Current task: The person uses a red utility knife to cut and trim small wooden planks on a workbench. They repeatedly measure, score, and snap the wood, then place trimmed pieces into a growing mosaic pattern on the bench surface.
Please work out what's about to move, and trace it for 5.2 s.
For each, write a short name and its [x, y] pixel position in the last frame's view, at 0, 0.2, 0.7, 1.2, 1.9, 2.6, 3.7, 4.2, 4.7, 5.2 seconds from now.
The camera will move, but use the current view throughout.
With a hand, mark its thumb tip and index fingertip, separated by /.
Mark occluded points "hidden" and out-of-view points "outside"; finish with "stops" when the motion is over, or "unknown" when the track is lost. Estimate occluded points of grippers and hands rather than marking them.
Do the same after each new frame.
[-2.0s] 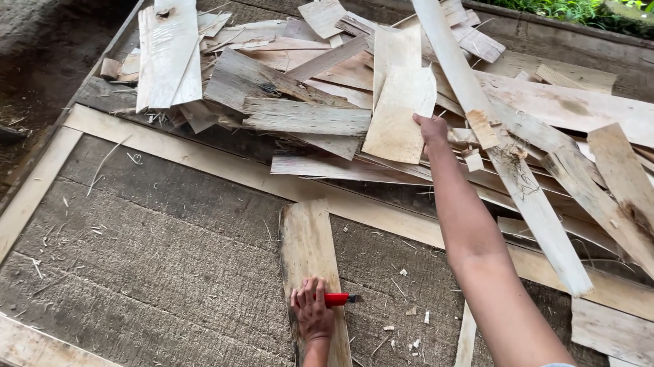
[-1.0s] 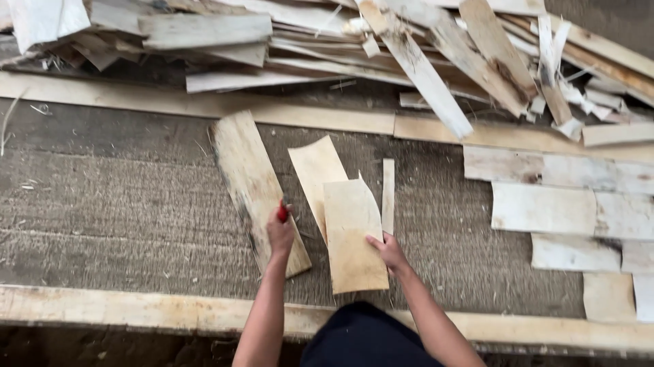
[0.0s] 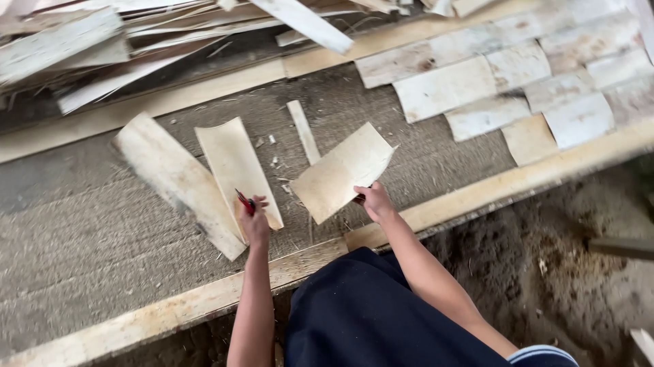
red utility knife: [246, 204] [289, 205] [335, 189] [362, 177] [422, 179] [473, 156] [440, 142] [400, 141] [390, 140] [387, 142]
pale veneer sheet with splintered corner: [342, 172] [356, 172] [400, 167] [421, 164] [417, 165] [409, 162] [382, 153] [375, 158] stops
left hand: [256, 196]/[262, 199] [298, 198]/[299, 195] [345, 188]/[338, 183] [371, 175]/[364, 171] [440, 176]/[432, 170] [410, 193]/[397, 148] [392, 181]/[371, 140] [385, 184]/[366, 143] stops
right hand: [352, 186]/[361, 182] [364, 191]/[371, 183] [450, 160]/[448, 159] [461, 165]/[465, 167] [425, 195]/[422, 190] [464, 156]/[460, 158] [438, 140]/[430, 143] [397, 152]/[403, 153] [390, 150]/[396, 151] [387, 149]/[392, 151]

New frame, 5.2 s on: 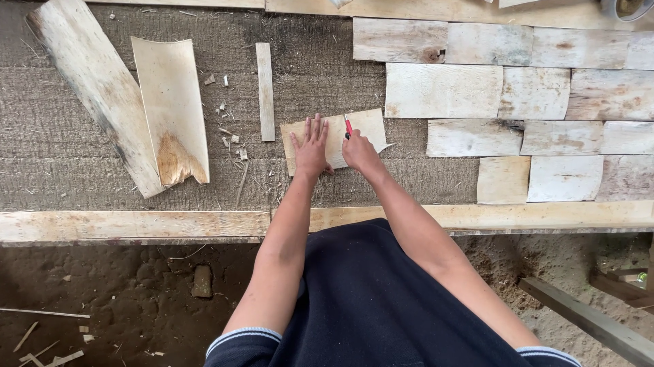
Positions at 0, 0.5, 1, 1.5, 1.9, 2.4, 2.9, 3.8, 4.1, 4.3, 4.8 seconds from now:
red utility knife: [349, 131] [354, 158] [378, 184] [388, 169] [389, 156] [380, 167] [370, 176] stops
narrow wooden strip: [266, 92] [266, 92] [266, 92] [267, 86] [278, 79] [337, 129] [341, 145] [339, 143] [343, 147] stops
left hand: [332, 173]/[327, 121] [332, 173]/[327, 121] [321, 143]/[308, 118] [274, 124]/[258, 120] [291, 120]/[282, 117] [339, 161]/[335, 150] [341, 168]/[330, 154] [341, 159]/[335, 150] [343, 160]/[333, 136] [347, 163]/[342, 133] [346, 167]/[343, 134]
right hand: [346, 139]/[352, 142] [346, 173]/[354, 175] [371, 188]/[373, 195] [380, 173]/[383, 178] [381, 158]/[382, 161] [361, 171]/[368, 174] [355, 184]/[357, 179] [353, 183]/[356, 178] [353, 185]/[355, 181] stops

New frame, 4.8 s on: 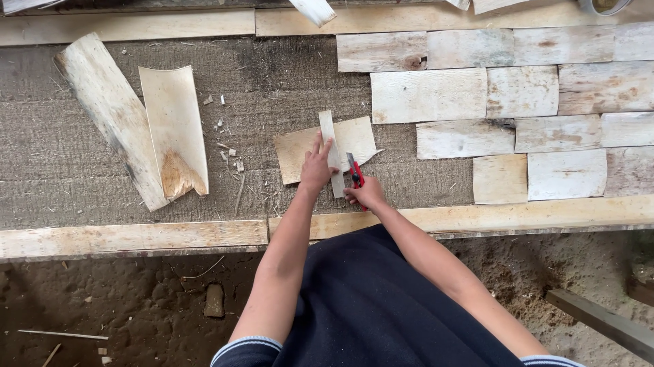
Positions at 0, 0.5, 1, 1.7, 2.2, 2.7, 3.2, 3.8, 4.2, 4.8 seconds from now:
red utility knife: [357, 178] [359, 175] [359, 175] [359, 174] [346, 145] [339, 137] [337, 142] [349, 190] [353, 166] [337, 132]
right hand: [343, 191]/[348, 189] [346, 190]/[352, 187] [347, 190]/[353, 187] [346, 190]/[352, 187] [338, 156]/[346, 157] [329, 148]/[339, 148] [328, 155]/[337, 156] [340, 198]/[353, 196] [345, 173]/[352, 176] [328, 143]/[338, 146]

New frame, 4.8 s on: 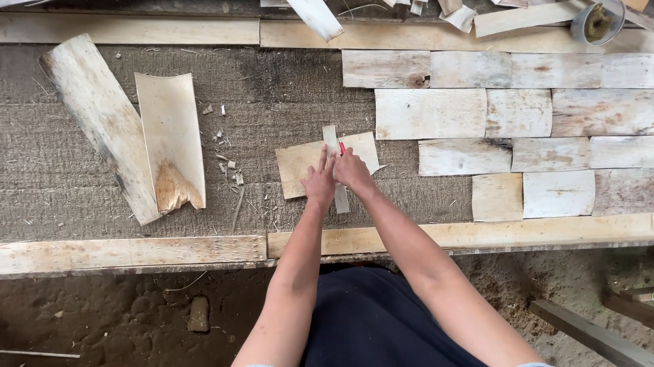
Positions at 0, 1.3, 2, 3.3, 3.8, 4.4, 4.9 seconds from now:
red utility knife: [342, 150] [353, 204] [343, 146] stops
right hand: [334, 162]/[342, 164] [347, 211]/[356, 214] [336, 157]/[344, 158] stops

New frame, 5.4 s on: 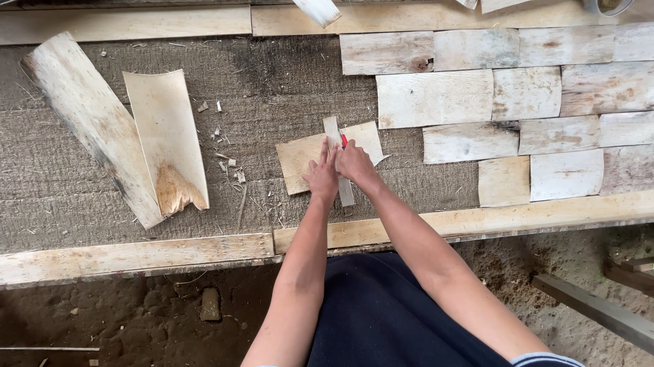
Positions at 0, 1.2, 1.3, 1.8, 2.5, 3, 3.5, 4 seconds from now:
red utility knife: [343, 142] [353, 177] [354, 183] [363, 199] [349, 205] [337, 204] [346, 206] [346, 206]
pale veneer sheet with splintered corner: [329, 158] [329, 158] [329, 158] [329, 158] [329, 158] [329, 158] [330, 157] [324, 182]
narrow wooden strip: [338, 161] [339, 161] [339, 161] [339, 160] [276, 141] [250, 155] stops
left hand: [338, 176]/[336, 147] [342, 175]/[338, 146] [343, 176]/[338, 146] [347, 176]/[338, 146] [287, 168]/[275, 141] [307, 148]/[301, 131] [323, 146]/[321, 137] [331, 155]/[326, 158]
right hand: [334, 155]/[344, 157] [349, 187]/[356, 189] [351, 192]/[357, 194] [360, 210]/[365, 211] [359, 213]/[349, 203] [343, 202]/[342, 194] [363, 179]/[361, 178] [350, 148]/[356, 156]

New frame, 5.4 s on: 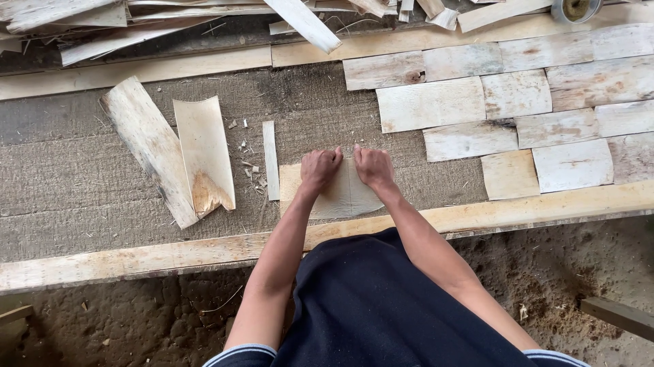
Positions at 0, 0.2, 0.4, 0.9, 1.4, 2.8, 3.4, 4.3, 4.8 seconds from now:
red utility knife: [356, 201] [356, 201] [356, 201] [356, 201] [356, 201] [356, 201] [356, 201] [349, 187] [323, 140]
pale veneer sheet with splintered corner: [332, 190] [332, 190] [334, 189] [336, 188] [337, 188] [327, 170] [329, 186] [316, 154] [313, 154]
left hand: [341, 152]/[333, 167] [342, 152]/[333, 167] [343, 152]/[333, 166] [344, 152]/[335, 166] [344, 148]/[335, 165] [337, 164]/[333, 161] [335, 173]/[330, 167] [318, 172]/[305, 137] [319, 177]/[303, 139]
right hand: [353, 149]/[361, 168] [355, 149]/[362, 168] [355, 149]/[363, 168] [356, 150]/[364, 166] [356, 147]/[362, 166] [350, 161]/[350, 165] [351, 170]/[353, 171] [346, 198]/[353, 193] [317, 150]/[326, 150]

